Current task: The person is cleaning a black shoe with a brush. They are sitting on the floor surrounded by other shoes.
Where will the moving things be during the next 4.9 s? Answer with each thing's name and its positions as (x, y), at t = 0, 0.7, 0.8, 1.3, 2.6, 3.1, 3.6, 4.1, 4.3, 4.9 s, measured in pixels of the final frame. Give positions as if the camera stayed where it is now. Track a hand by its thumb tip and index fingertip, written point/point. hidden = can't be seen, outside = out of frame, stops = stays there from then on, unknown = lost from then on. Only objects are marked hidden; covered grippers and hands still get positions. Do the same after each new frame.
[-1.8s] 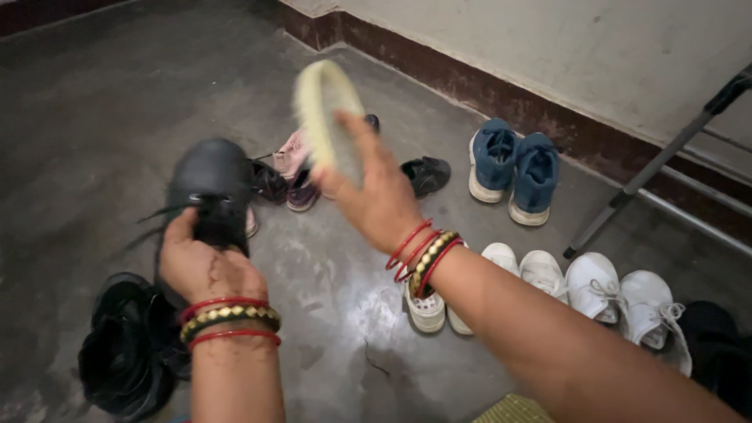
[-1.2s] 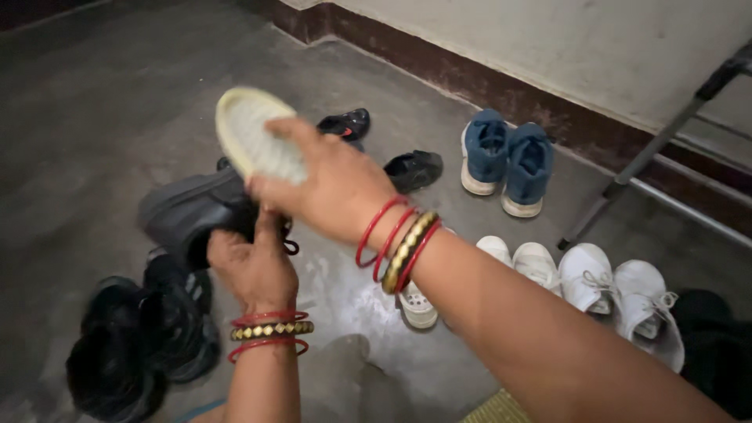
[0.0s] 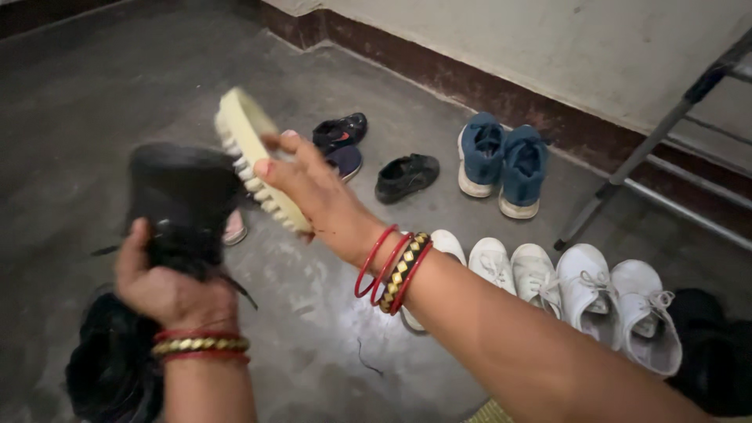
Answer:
cream oval scrub brush: (263, 160) (301, 152) (289, 84) (249, 204) (312, 212) (354, 198) (390, 220) (376, 229) (374, 214) (347, 181)
black lace-up shoe: (180, 209) (202, 204) (220, 203) (213, 233) (315, 285) (340, 258) (359, 269) (366, 269) (373, 270) (380, 276)
left hand: (137, 227)/(153, 197) (151, 222)/(165, 203) (170, 217)/(183, 202) (197, 205)/(216, 185) (317, 314)/(310, 320) (351, 289)/(345, 293) (376, 293)/(372, 299) (390, 294)/(385, 297) (398, 297)/(390, 297) (336, 206)/(329, 195)
right hand: (250, 180)/(250, 143) (295, 159)/(306, 141) (279, 175)/(299, 106) (261, 245)/(270, 172) (305, 242)/(328, 196) (347, 218)/(370, 186) (386, 230)/(404, 215) (372, 235)/(388, 219) (368, 218)/(383, 206) (347, 180)/(358, 175)

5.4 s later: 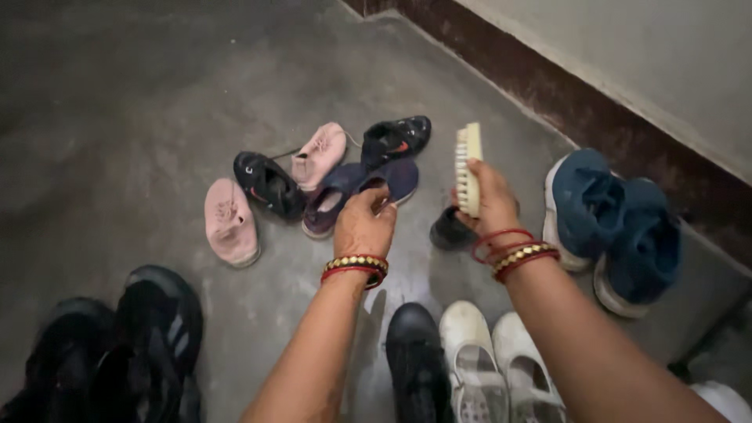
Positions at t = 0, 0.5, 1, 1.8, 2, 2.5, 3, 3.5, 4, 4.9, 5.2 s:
cream oval scrub brush: (469, 169) (456, 176) (441, 195) (383, 258) (355, 317) (358, 371) (321, 375) (275, 256) hidden hidden hidden
black lace-up shoe: (450, 229) (450, 229) (440, 208) (358, 271) (342, 346) (333, 410) (297, 363) (267, 342) (3, 117) outside hidden
left hand: (392, 205)/(384, 191) (433, 202)/(429, 173) (432, 233)/(422, 223) (356, 274)/(339, 292) (327, 331)/(321, 349) (327, 399)/(314, 409) (306, 352)/(321, 356) (247, 261)/(275, 240) outside/(89, 80) outside/(61, 93) outside
right hand: (475, 160)/(464, 172) (458, 168)/(452, 186) (444, 191)/(439, 193) (381, 262)/(394, 253) (344, 343)/(377, 301) (346, 389)/(377, 353) (310, 410)/(345, 360) (250, 328)/(317, 219) unknown

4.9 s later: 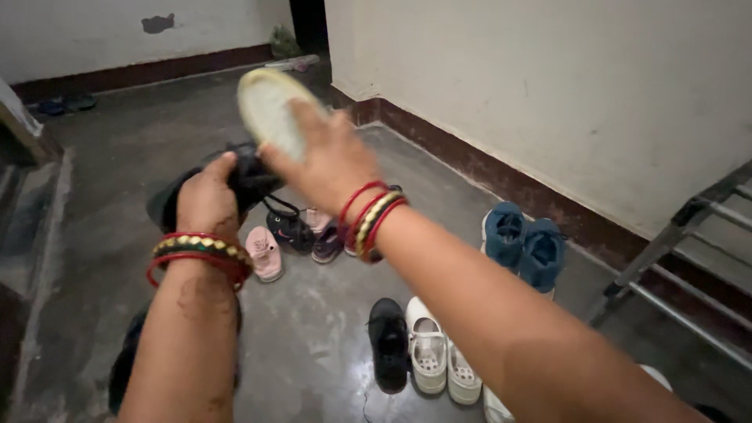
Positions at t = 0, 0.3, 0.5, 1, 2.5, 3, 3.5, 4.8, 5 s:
cream oval scrub brush: (280, 115) (245, 141) (316, 98) (286, 125) (261, 167) (269, 144) (292, 143) (318, 114) (237, 177)
black lace-up shoe: (235, 182) (225, 171) (249, 159) (247, 178) (243, 189) (246, 189) (255, 183) (263, 191) (167, 201)
left hand: (232, 156)/(241, 173) (194, 130)/(232, 121) (225, 145)/(245, 142) (191, 145)/(256, 139) (192, 147)/(264, 144) (202, 150)/(263, 139) (204, 147)/(281, 143) (179, 159)/(229, 165) (173, 155)/(217, 153)
right hand: (268, 155)/(297, 108) (253, 182)/(270, 120) (280, 135)/(306, 87) (275, 161)/(297, 101) (272, 210)/(280, 143) (266, 189)/(287, 128) (284, 182)/(311, 128) (302, 160)/(328, 102) (248, 226)/(254, 151)

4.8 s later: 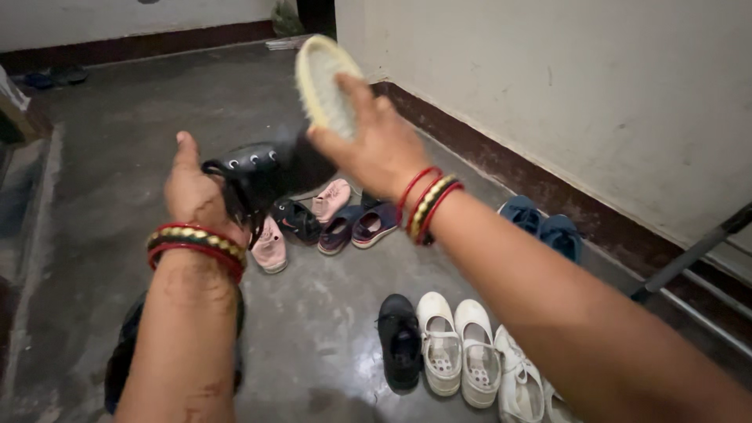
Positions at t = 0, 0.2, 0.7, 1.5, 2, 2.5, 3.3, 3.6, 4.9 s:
cream oval scrub brush: (330, 92) (244, 159) (258, 151) (305, 90) (301, 105) (294, 96) (299, 89) (228, 159) (321, 78)
black lace-up shoe: (268, 174) (167, 182) (243, 193) (305, 222) (299, 224) (298, 223) (261, 213) (227, 243) (294, 212)
left hand: (179, 137)/(232, 145) (173, 133)/(220, 132) (190, 131)/(228, 139) (251, 135)/(277, 165) (229, 135)/(255, 178) (244, 137)/(263, 181) (222, 168)/(242, 140) (173, 168)/(189, 144) (264, 179)/(263, 175)
right hand: (312, 142)/(341, 79) (256, 213)/(261, 130) (262, 203)/(266, 130) (266, 143)/(306, 82) (261, 158)/(300, 100) (269, 134)/(308, 83) (272, 148)/(301, 76) (240, 224)/(255, 125) (291, 124)/(329, 64)

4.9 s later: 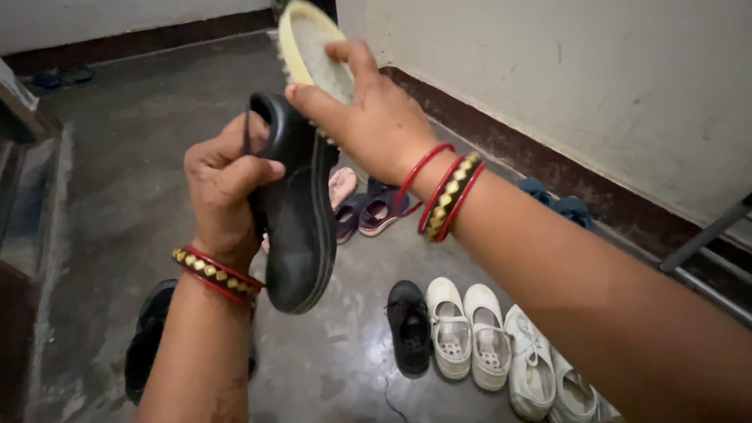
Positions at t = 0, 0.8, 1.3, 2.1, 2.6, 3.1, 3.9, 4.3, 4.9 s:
cream oval scrub brush: (315, 61) (344, 104) (338, 98) (304, 135) (351, 74) (316, 72) (278, 132) (279, 135) (276, 89)
black lace-up shoe: (294, 202) (306, 226) (325, 213) (320, 210) (295, 93) (297, 133) (271, 182) (273, 186) (218, 119)
left hand: (260, 169)/(260, 166) (299, 188)/(271, 182) (317, 162)/(304, 176) (303, 200)/(313, 183) (319, 159)/(315, 119) (280, 122)/(290, 125) (244, 134)/(268, 124) (259, 149)/(285, 137) (198, 96)/(235, 107)
right hand: (286, 110)/(324, 46) (327, 97)/(330, 108) (334, 106)/(325, 89) (293, 169)/(315, 116) (330, 68)/(336, 67) (305, 107)/(336, 75) (290, 198)/(304, 115) (295, 204)/(297, 113) (298, 172)/(297, 64)

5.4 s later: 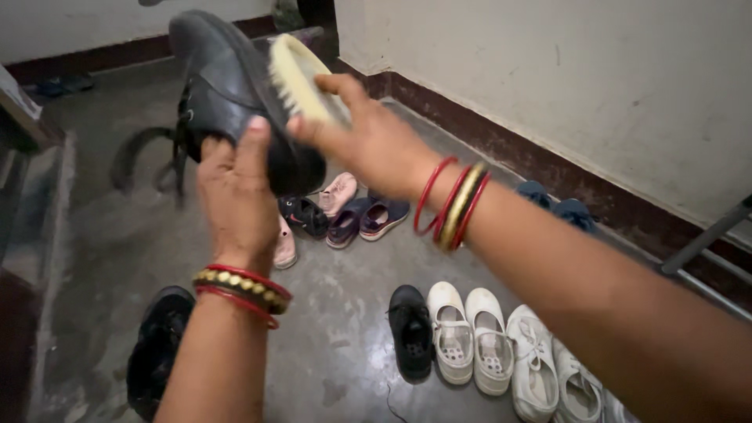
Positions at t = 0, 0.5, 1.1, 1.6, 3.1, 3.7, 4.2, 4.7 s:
cream oval scrub brush: (308, 87) (322, 75) (329, 81) (330, 76) (344, 45) (309, 111) (306, 97) (328, 135)
black lace-up shoe: (241, 106) (295, 141) (305, 156) (308, 154) (314, 143) (251, 110) (238, 88) (222, 86)
left hand: (239, 120)/(255, 121) (281, 141)/(296, 158) (279, 149)/(296, 177) (271, 144)/(296, 158) (291, 149)/(303, 166) (277, 159)/(290, 167) (289, 157)/(293, 162) (296, 147)/(295, 159)
right hand: (285, 140)/(312, 76) (291, 123)/(335, 63) (304, 129)/(340, 79) (298, 120)/(341, 61) (309, 95)/(360, 41) (290, 177)/(325, 98) (290, 158)/(315, 65) (301, 145)/(312, 112)

